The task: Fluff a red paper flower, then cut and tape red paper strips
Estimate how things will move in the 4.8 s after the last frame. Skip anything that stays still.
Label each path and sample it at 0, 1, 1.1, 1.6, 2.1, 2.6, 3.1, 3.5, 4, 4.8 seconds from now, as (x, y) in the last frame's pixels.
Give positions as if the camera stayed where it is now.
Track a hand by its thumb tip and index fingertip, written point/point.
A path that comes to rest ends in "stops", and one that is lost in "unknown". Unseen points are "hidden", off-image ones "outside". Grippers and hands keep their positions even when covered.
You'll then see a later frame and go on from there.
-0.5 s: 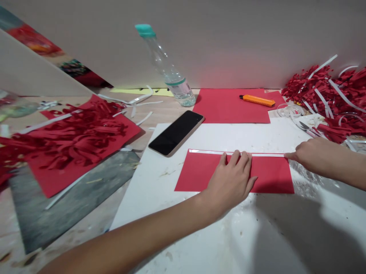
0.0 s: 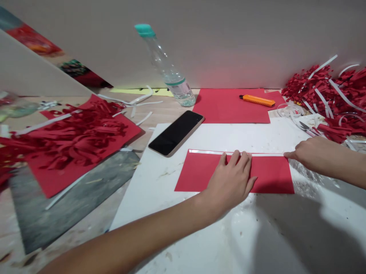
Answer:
red paper strip with taped edge: (236, 172) (236, 172) (236, 172) (236, 172) (236, 172) (234, 172) (231, 174) (221, 173) (225, 172) (227, 171)
thin white tape roll: hidden hidden hidden (303, 144) (301, 148) (295, 138) (293, 135) (276, 139) (280, 140) (280, 140)
left hand: (254, 175)/(249, 156) (267, 178)/(261, 154) (272, 177)/(264, 154) (276, 180)/(276, 155) (278, 181)/(282, 157) (277, 146)/(272, 151) (277, 138)/(272, 142) (267, 136)/(260, 141) (264, 135)/(259, 138) (267, 136)/(257, 140)
right hand: (303, 154)/(289, 158) (303, 155)/(291, 159) (302, 155)/(293, 160) (303, 156)/(285, 157) (294, 148)/(292, 150) (285, 137)/(280, 139) (290, 129)/(287, 131) (279, 134)/(277, 134) (307, 137)/(312, 135) unknown

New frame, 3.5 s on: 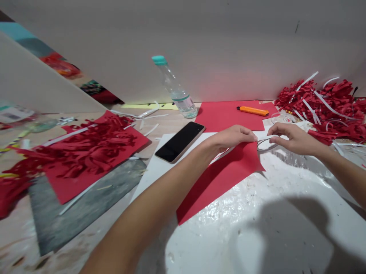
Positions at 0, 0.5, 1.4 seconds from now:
right hand: (270, 139)/(269, 139) (298, 142)/(304, 140) unknown

